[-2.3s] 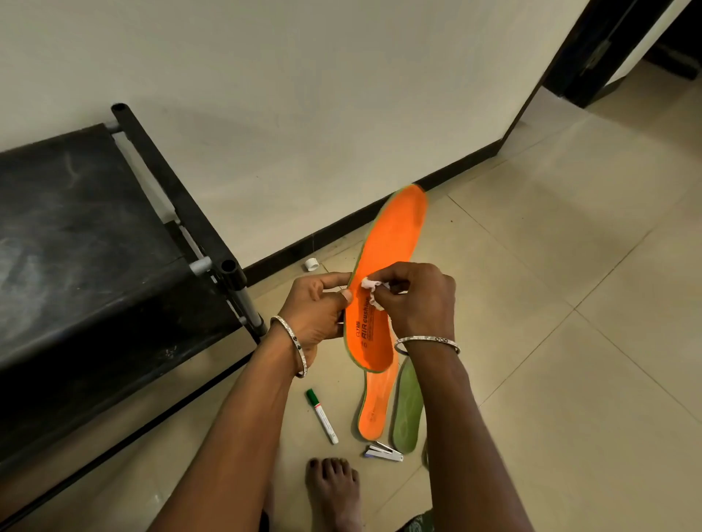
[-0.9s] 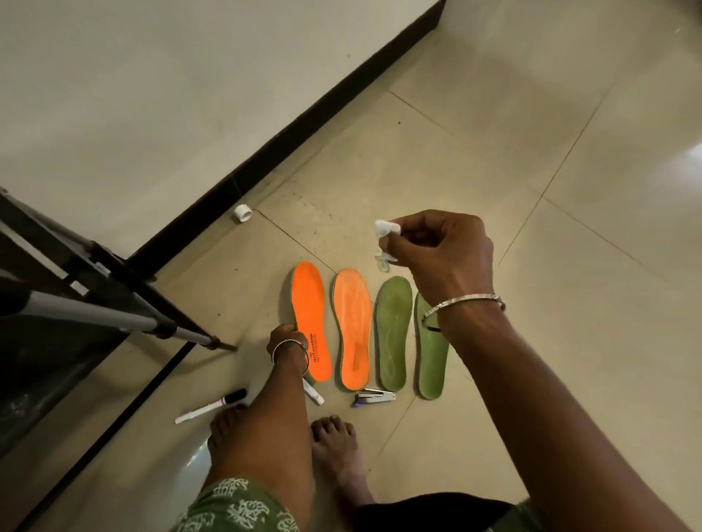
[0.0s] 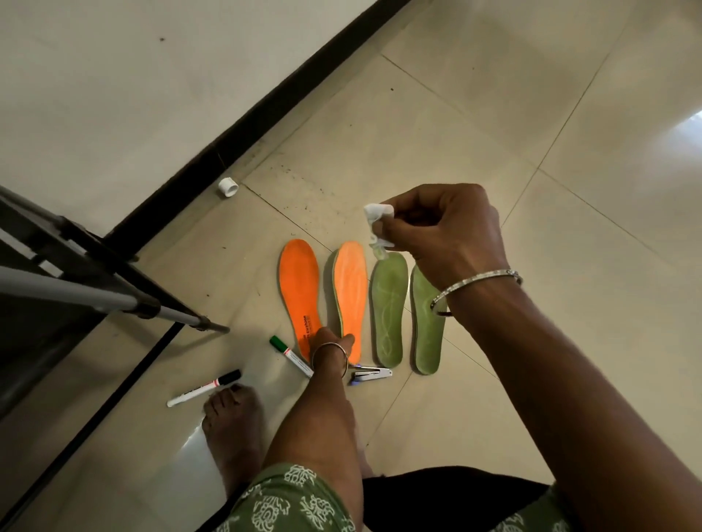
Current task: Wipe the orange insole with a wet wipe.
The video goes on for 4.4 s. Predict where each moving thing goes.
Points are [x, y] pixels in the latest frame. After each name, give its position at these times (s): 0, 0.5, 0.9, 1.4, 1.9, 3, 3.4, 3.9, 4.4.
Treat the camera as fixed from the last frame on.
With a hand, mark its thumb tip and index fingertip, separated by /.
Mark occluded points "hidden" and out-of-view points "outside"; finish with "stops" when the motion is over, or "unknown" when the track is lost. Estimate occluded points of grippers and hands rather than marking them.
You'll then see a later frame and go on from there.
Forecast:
faded orange insole with white streaks: [350, 302] [349, 263] [333, 126] [307, 68] [194, 118] [179, 91] [169, 79] [149, 81] [198, 79]
white wet wipe: [378, 225] [401, 220] [411, 199] [355, 171] [314, 178] [281, 185] [291, 175] [286, 208] [315, 179]
left hand: [352, 339]/[339, 346] [351, 280]/[357, 282] [318, 230]/[302, 240] [308, 197]/[295, 208] [96, 95]/[265, 115] [232, 169]/[246, 164] [230, 170]/[236, 167] [207, 158]/[203, 166] [269, 186]/[256, 179]
right hand: [371, 211]/[381, 211] [390, 222]/[402, 213] [404, 234]/[406, 203] [354, 179]/[355, 170] [329, 198]/[317, 161] [280, 191]/[286, 178] [294, 186]/[292, 174] [297, 226]/[299, 204] [309, 186]/[322, 173]

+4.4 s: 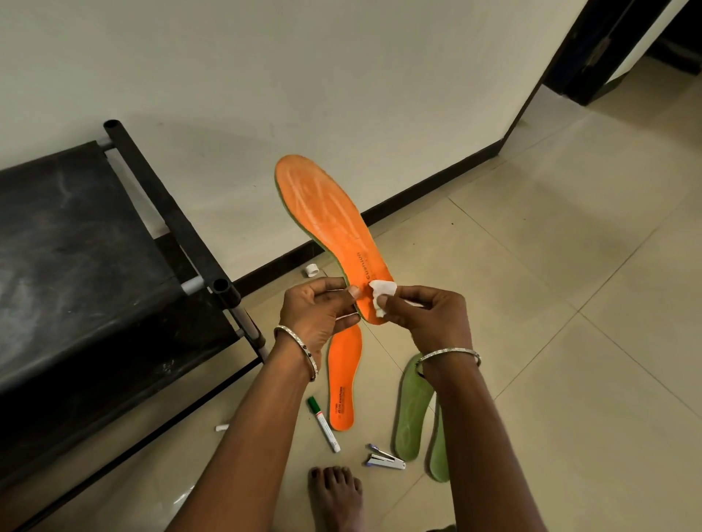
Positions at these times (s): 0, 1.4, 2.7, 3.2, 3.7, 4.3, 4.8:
faded orange insole with white streaks: [339, 237] [323, 225] [330, 237] [323, 225] [328, 219] [331, 217] [334, 219]
white wet wipe: [382, 293] [383, 288] [343, 300] [340, 308] [343, 302] [340, 316] [340, 326]
left hand: [356, 290]/[350, 285] [346, 289]/[344, 283] [323, 275]/[350, 265] [303, 245]/[349, 255] [304, 244]/[354, 254] [310, 243]/[355, 255] [315, 245]/[356, 256]
right hand: [378, 296]/[386, 290] [393, 291]/[392, 280] [349, 308]/[347, 296] [348, 318]/[341, 304] [353, 313]/[342, 296] [347, 319]/[343, 305] [347, 326]/[340, 313]

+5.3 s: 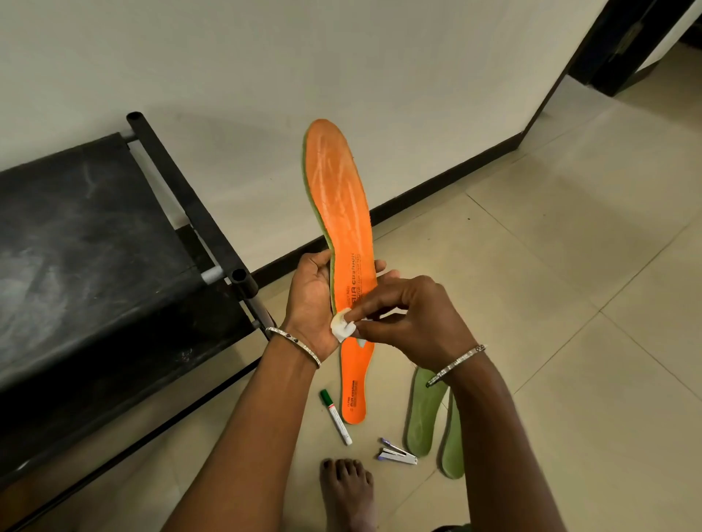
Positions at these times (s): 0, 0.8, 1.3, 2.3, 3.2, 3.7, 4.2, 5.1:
faded orange insole with white streaks: [344, 225] [359, 230] [360, 232] [367, 250] [365, 244] [359, 239] [356, 237] [367, 247]
white wet wipe: [343, 326] [353, 314] [389, 267] [355, 303] [390, 285] [392, 287] [383, 286] [392, 278]
left hand: [329, 249]/[371, 252] [335, 242]/[388, 263] [342, 241]/[379, 253] [358, 260]/[373, 269] [363, 266]/[376, 277] [360, 265]/[372, 272] [361, 264]/[373, 270] [367, 266]/[380, 275]
right hand: [356, 328]/[348, 314] [359, 312]/[355, 301] [402, 270]/[403, 257] [354, 301]/[354, 291] [391, 279]/[395, 277] [395, 284]/[393, 281] [384, 282]/[384, 279] [397, 277]/[396, 266]

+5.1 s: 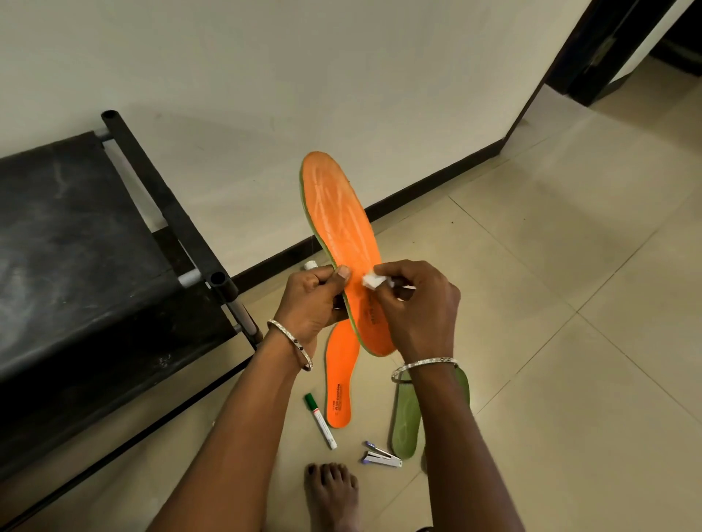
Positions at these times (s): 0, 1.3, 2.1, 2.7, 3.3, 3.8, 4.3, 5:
faded orange insole with white streaks: [349, 250] [322, 235] [338, 230] [348, 243] [330, 257] [336, 264] [339, 263] [349, 264]
white wet wipe: [373, 281] [329, 324] [326, 290] [350, 270] [306, 323] [305, 326] [308, 305] [334, 278]
left hand: [348, 269]/[361, 278] [292, 235]/[364, 264] [309, 237]/[365, 259] [315, 242]/[364, 253] [298, 237]/[351, 262] [304, 243]/[349, 266] [311, 244]/[355, 270] [320, 247]/[361, 269]
right hand: [377, 279]/[377, 269] [336, 327]/[330, 310] [331, 291]/[328, 281] [363, 274]/[359, 265] [311, 318]/[310, 304] [315, 322]/[311, 309] [313, 302]/[311, 293] [338, 277]/[336, 271]

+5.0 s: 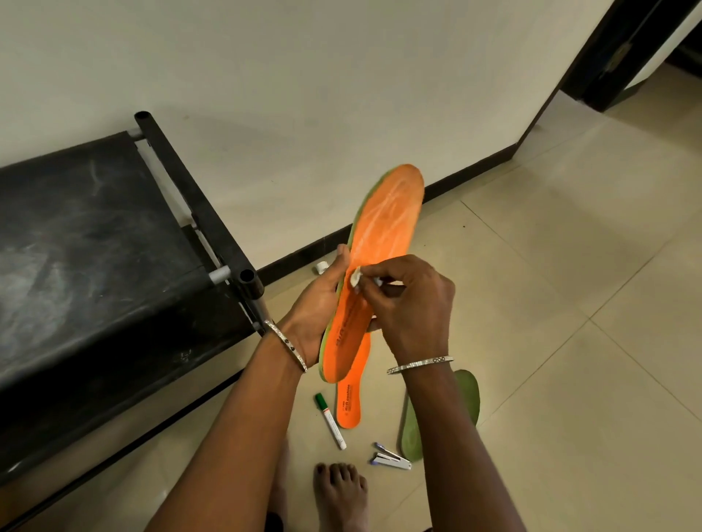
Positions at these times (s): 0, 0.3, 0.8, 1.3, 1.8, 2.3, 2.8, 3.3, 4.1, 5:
faded orange insole with white streaks: [371, 264] [352, 256] [351, 257] [352, 257] [340, 248] [327, 239] [302, 235] [319, 240] [377, 259] [381, 267]
white wet wipe: [358, 277] [331, 312] [335, 318] [338, 316] [413, 257] [346, 288] [334, 313] [334, 304] [362, 292] [355, 287]
left hand: [343, 247]/[382, 269] [323, 241]/[366, 268] [318, 241]/[362, 267] [318, 241]/[356, 264] [307, 235]/[356, 255] [302, 232]/[353, 253] [271, 231]/[330, 239] [291, 236]/[348, 250] [349, 246]/[378, 266] [358, 247]/[381, 268]
right hand: [362, 277]/[360, 271] [336, 307]/[333, 301] [340, 314]/[338, 303] [341, 312]/[341, 302] [416, 262]/[424, 255] [350, 297]/[354, 280] [339, 315]/[339, 304] [340, 307]/[340, 293] [362, 290]/[368, 287] [359, 291]/[358, 281]

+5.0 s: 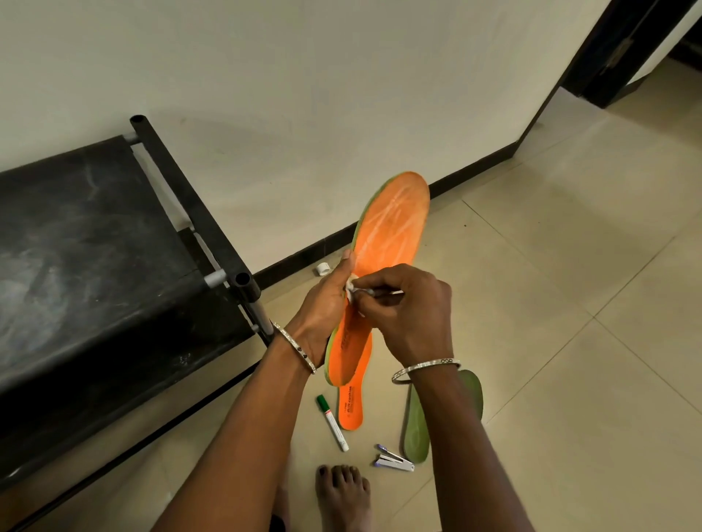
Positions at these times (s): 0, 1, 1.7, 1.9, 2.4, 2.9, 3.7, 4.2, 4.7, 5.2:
faded orange insole with white streaks: [378, 267] [383, 269] [383, 270] [381, 288] [374, 316] [392, 285] [372, 265] [373, 252] [379, 248] [373, 241]
white wet wipe: [352, 287] [369, 279] [360, 287] [386, 270] [404, 283] [434, 308] [406, 298] [356, 283] [356, 274] [353, 277]
left hand: [355, 247]/[379, 268] [362, 253]/[392, 276] [358, 254]/[384, 277] [363, 261]/[390, 273] [376, 281]/[392, 304] [335, 262]/[368, 277] [346, 266]/[350, 266] [344, 260]/[351, 264] [348, 254]/[353, 259] [341, 251]/[349, 253]
right hand: [356, 291]/[355, 281] [370, 276]/[370, 267] [363, 287]/[360, 279] [389, 271]/[391, 265] [403, 283]/[421, 232] [437, 306]/[442, 303] [406, 299]/[417, 292] [363, 286]/[363, 279] [363, 278]/[361, 270] [359, 278]/[356, 270]

